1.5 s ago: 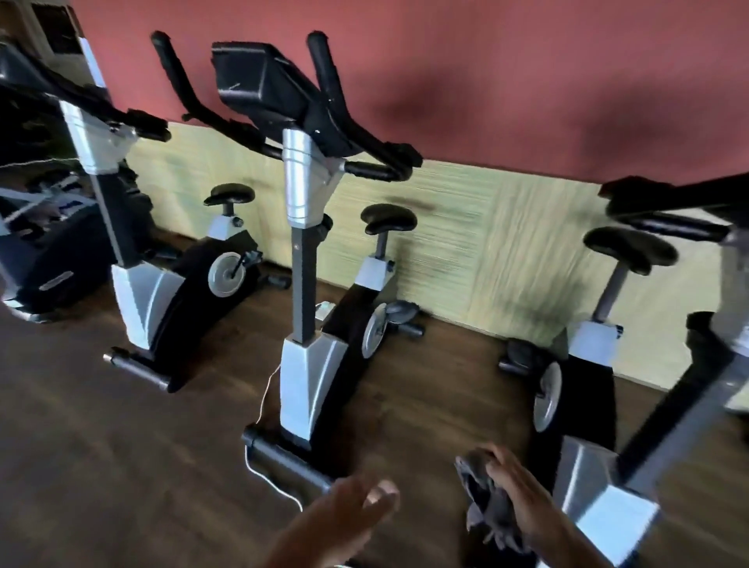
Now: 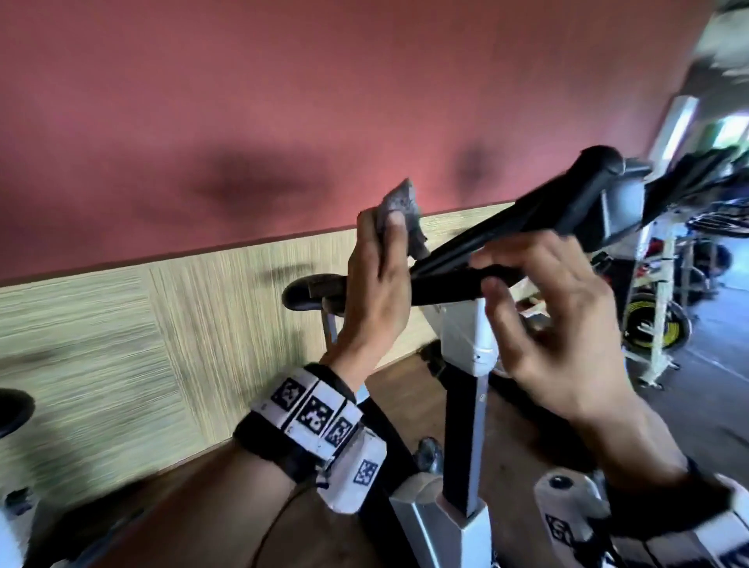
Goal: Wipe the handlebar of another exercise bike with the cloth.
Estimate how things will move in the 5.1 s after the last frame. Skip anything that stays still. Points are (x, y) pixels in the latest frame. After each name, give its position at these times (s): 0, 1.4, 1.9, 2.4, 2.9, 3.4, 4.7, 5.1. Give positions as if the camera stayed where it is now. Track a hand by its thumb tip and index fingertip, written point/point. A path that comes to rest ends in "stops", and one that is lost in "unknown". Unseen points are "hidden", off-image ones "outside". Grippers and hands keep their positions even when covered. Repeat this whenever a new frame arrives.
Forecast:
gray cleaning cloth: (403, 218) (527, 211) (554, 179) (551, 200) (538, 229) (531, 234) (569, 220) (563, 224)
left hand: (408, 205)/(424, 222) (523, 221)/(527, 227) (541, 182)/(554, 222) (551, 178)/(554, 217) (547, 238)/(534, 224) (545, 236)/(527, 238) (606, 231)/(552, 164) (585, 229)/(527, 158)
right hand: (505, 270)/(484, 250) (593, 145)/(567, 153) (599, 139)/(564, 147) (600, 131)/(562, 131) (596, 135)/(559, 135) (595, 132)/(550, 145) (595, 169)/(565, 168) (587, 181)/(561, 184)

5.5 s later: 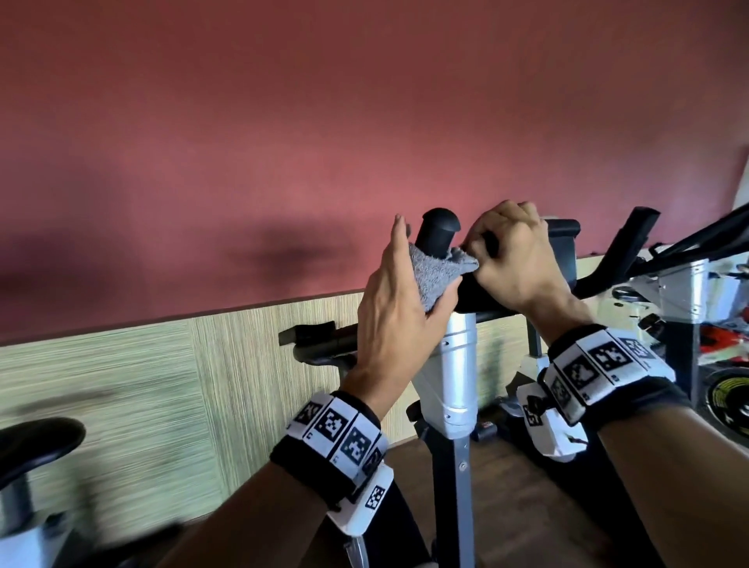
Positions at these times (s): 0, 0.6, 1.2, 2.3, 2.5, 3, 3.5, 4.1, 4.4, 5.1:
gray cleaning cloth: (434, 274) (445, 250) (436, 275) (431, 234) (441, 243) (426, 280) (414, 299) (414, 299) (419, 314) (406, 326)
left hand: (454, 281)/(395, 219) (463, 255)/(406, 197) (448, 281)/(397, 224) (435, 230)/(413, 188) (439, 258)/(419, 212) (439, 291)/(400, 235) (432, 309)/(409, 278) (447, 308)/(410, 301) (448, 314)/(416, 318) (423, 337)/(396, 304)
right hand: (478, 241)/(468, 246) (476, 237)/(473, 241) (475, 239)/(471, 244) (483, 243)/(471, 245) (483, 244)/(473, 246) (481, 242)/(472, 245) (480, 248)/(470, 242) (439, 383)/(441, 356) (437, 381)/(432, 357) (433, 377)/(426, 365)

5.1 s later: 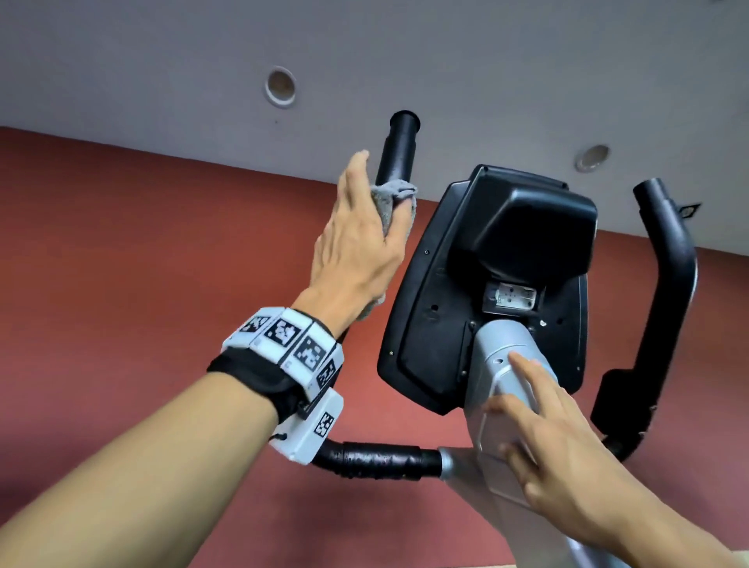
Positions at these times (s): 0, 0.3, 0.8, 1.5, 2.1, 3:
gray cleaning cloth: (392, 203) (391, 182) (409, 181) (413, 203) (379, 275) (375, 278)
left hand: (408, 195)/(369, 148) (395, 192)/(364, 170) (403, 202)/(370, 168) (400, 223)/(373, 169) (371, 292)/(346, 238) (368, 300)/(337, 246)
right hand: (505, 449)/(482, 415) (500, 447)/(481, 415) (497, 447)/(479, 411) (497, 437)/(509, 355) (497, 438)/(510, 358) (509, 453)/(495, 365)

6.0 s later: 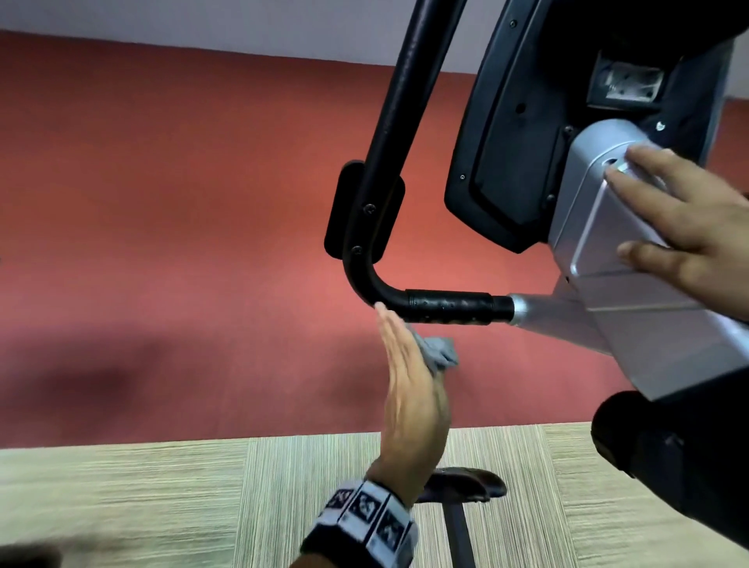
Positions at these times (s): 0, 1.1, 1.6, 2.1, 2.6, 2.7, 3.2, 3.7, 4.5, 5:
gray cleaning cloth: (435, 351) (482, 312) (505, 324) (450, 311) (474, 308) (487, 321) (495, 322) (484, 327) (472, 318) hidden
left hand: (416, 360)/(400, 297) (479, 323)/(472, 269) (495, 337)/(506, 279) (452, 323)/(432, 265) (480, 325)/(455, 279) (477, 324)/(474, 279) (497, 319)/(487, 263) (465, 304)/(481, 268) (463, 338)/(454, 276) unknown
right hand: (612, 232)/(632, 144) (617, 249)/(608, 165) (618, 249)/(610, 166) (618, 247)/(607, 167) (618, 248)/(607, 167) (617, 249)/(605, 169) (616, 250)/(605, 170) (618, 248)/(610, 167) (618, 255)/(605, 172) unknown

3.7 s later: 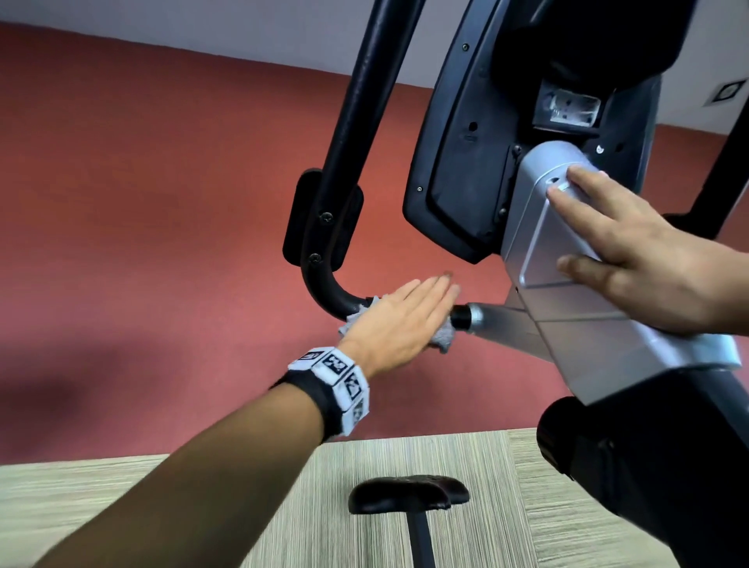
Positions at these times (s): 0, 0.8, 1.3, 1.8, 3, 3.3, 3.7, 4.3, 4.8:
gray cleaning cloth: (441, 335) (432, 326) hidden hidden hidden outside outside outside outside
left hand: (424, 312)/(439, 277) (423, 346)/(415, 284) unknown

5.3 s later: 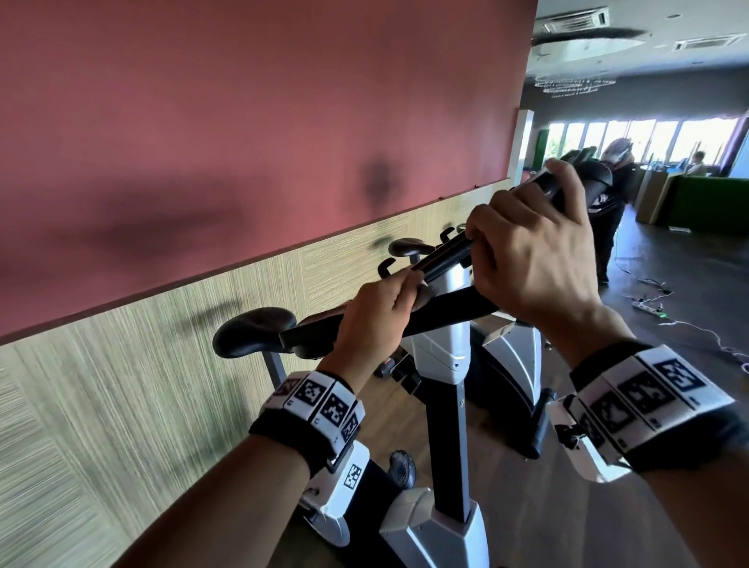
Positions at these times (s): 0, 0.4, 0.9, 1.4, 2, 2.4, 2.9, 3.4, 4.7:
gray cleaning cloth: (419, 295) (402, 289) (406, 295) (402, 296) (433, 287) (379, 290) (411, 294) (410, 293) hidden
left hand: (418, 275)/(418, 296) (400, 294)/(379, 326) (401, 303)/(401, 297) (415, 293)/(397, 322) (424, 283)/(411, 312) (401, 286)/(386, 322) (399, 285)/(414, 308) (402, 286)/(417, 305) unknown

